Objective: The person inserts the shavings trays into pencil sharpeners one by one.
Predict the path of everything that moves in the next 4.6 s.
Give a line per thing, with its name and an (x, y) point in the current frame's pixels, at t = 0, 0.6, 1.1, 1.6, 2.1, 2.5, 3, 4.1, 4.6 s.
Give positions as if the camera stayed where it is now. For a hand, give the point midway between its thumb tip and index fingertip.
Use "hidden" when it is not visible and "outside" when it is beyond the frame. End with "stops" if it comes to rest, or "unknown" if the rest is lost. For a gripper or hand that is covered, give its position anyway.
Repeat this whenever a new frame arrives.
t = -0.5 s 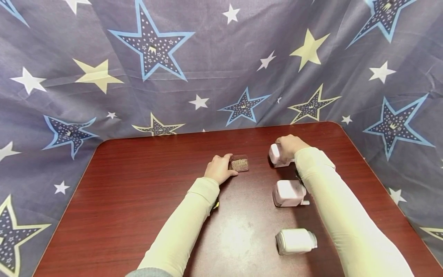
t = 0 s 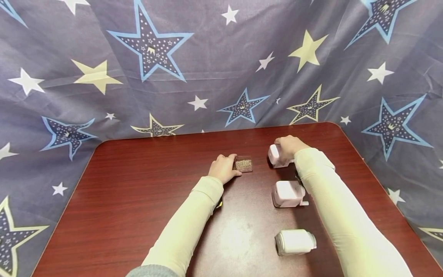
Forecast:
clear shavings tray with brown shavings: (243, 164) (252, 163) (255, 163) (258, 163) (262, 162) (264, 162) (266, 160) (267, 161) hidden
left hand: (234, 164) (241, 164) (245, 164) (247, 163) (252, 162) (255, 162) (259, 159) (263, 161) (266, 162)

